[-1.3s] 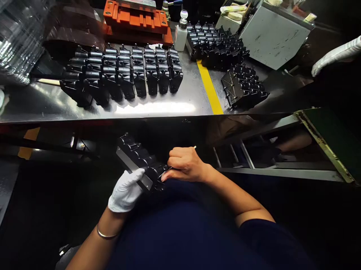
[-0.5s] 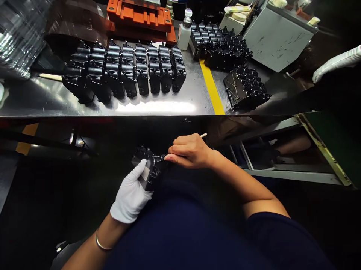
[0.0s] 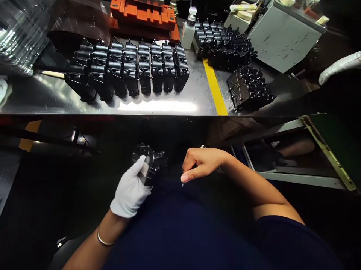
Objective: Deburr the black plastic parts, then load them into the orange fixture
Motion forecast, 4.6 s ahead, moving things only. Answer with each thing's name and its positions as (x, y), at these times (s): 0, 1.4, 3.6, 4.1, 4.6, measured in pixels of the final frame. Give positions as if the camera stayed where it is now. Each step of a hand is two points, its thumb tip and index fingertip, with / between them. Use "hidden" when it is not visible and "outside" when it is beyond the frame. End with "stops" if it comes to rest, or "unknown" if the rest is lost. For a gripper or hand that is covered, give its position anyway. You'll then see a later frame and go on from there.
black plastic scalloped housing: (150, 164) (145, 163) (118, 159) (114, 163) (133, 162)
thin deburring knife with pale handle: (193, 166) (181, 162) (174, 167) (175, 167) (180, 158)
left hand: (143, 163)/(145, 152) (142, 165)/(144, 153) (141, 166)/(142, 160) (145, 170)/(142, 167) (151, 175)/(147, 164)
right hand: (181, 177)/(190, 178) (170, 163)/(164, 162) (164, 167)/(161, 173) (164, 164)/(162, 172) (173, 154)/(170, 151)

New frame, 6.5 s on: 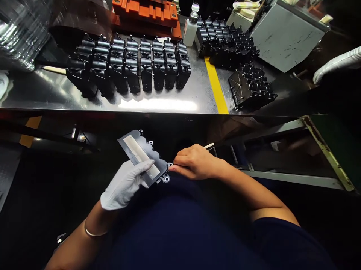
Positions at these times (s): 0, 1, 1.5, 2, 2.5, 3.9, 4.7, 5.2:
black plastic scalloped housing: (144, 158) (146, 158) (144, 158) (142, 156) (159, 163) (153, 183) (154, 181) (155, 179)
thin deburring knife with pale handle: (192, 155) (192, 153) (191, 154) (191, 165) (187, 163) (179, 171) (180, 163) (178, 168)
right hand: (170, 170)/(179, 168) (169, 170)/(183, 169) (171, 171)/(183, 169) (173, 183)/(185, 179) (165, 178)/(160, 154) (169, 173)/(159, 163) (171, 160)/(167, 166) (166, 164)/(167, 173)

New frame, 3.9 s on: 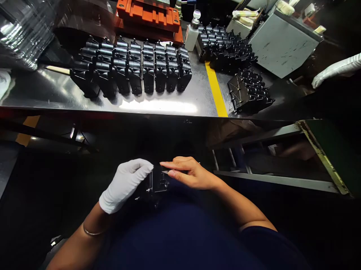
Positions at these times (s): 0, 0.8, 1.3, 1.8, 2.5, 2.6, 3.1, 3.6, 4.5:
black plastic scalloped housing: (153, 184) (154, 182) (155, 180) (157, 185) (156, 181) (158, 185) (157, 178) (154, 173) (151, 171)
thin deburring knife with pale handle: (179, 172) (180, 164) (178, 169) (183, 174) (180, 172) (185, 175) (183, 167) (183, 161) (186, 157)
left hand: (155, 165)/(153, 171) (153, 166)/(152, 170) (151, 166)/(151, 169) (155, 167)/(153, 171) (154, 164)/(152, 168) (156, 167)/(154, 171) (154, 163)/(152, 167) (149, 154)/(149, 162) (150, 146)/(152, 157)
right hand: (170, 174)/(159, 165) (171, 161)/(167, 167) (167, 166)/(167, 175) (172, 175)/(179, 184) (171, 173)/(179, 183) (174, 181)/(181, 189) (164, 191)/(183, 180) (161, 179)/(173, 170) (168, 156)/(170, 161)

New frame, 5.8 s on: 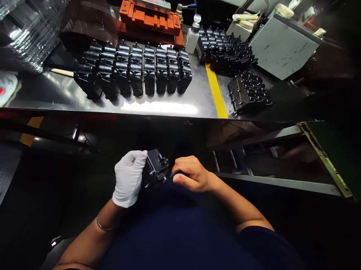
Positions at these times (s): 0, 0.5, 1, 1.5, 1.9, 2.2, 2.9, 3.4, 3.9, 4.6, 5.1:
black plastic scalloped housing: (155, 167) (154, 163) (205, 74) (194, 68) stops
black plastic scalloped housing: (241, 94) (241, 94) (241, 94) (242, 90) (208, 117) (161, 130) (159, 135) stops
thin deburring knife with pale handle: (182, 170) (184, 165) (223, 87) (269, 105) (225, 137) (194, 126) (186, 114) (190, 115) (191, 116) (193, 123) (194, 122)
left hand: (147, 152)/(146, 158) (144, 146)/(145, 154) (157, 139)/(155, 137) (154, 139)/(152, 139) (172, 135)/(169, 132) (163, 132)/(162, 129) (158, 137)/(160, 137) stops
right hand: (172, 182)/(176, 182) (159, 187)/(173, 174) (206, 80)/(212, 76) (245, 86)/(249, 84) (213, 128)/(215, 129) (184, 122)/(182, 123) (172, 109)/(176, 113) (173, 112)/(178, 117) (174, 109)/(178, 116) (174, 122)/(178, 127) (174, 122)/(178, 127)

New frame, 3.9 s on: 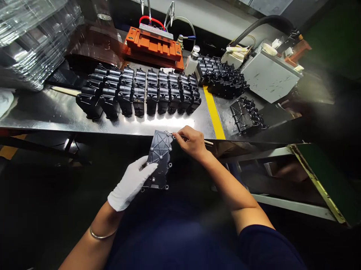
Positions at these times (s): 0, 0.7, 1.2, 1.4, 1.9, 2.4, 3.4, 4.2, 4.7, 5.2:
thin deburring knife with pale handle: (191, 139) (193, 148) (194, 147) (194, 146) (192, 142) (192, 140) (194, 151) (194, 155) (194, 153) (194, 151)
right hand: (174, 132)/(178, 137) (175, 145)/(178, 150) (174, 146)/(178, 149) (174, 146)/(178, 150) (173, 146)/(179, 148) (173, 145)/(179, 147) (177, 147)/(180, 152) stops

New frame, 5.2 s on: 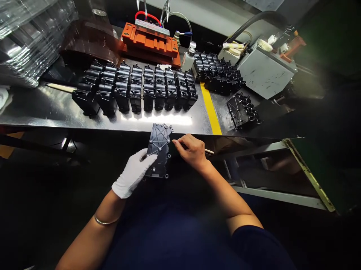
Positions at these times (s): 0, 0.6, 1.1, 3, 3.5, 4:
black plastic scalloped housing: (159, 151) (159, 160) (148, 166) (131, 157) (103, 184) (92, 178)
thin deburring knife with pale handle: (192, 146) (192, 143) (181, 166) (164, 167) (159, 175) (164, 171)
left hand: (160, 154)/(159, 155) (158, 164)/(159, 163) (151, 177)/(155, 169) (136, 158)/(133, 157) (142, 167)/(109, 160) (118, 169)/(99, 161)
right hand: (175, 140)/(177, 147) (181, 135)/(183, 138) (171, 160)/(171, 163) (154, 173)/(157, 158) (154, 174)/(150, 172) (160, 175)/(156, 171)

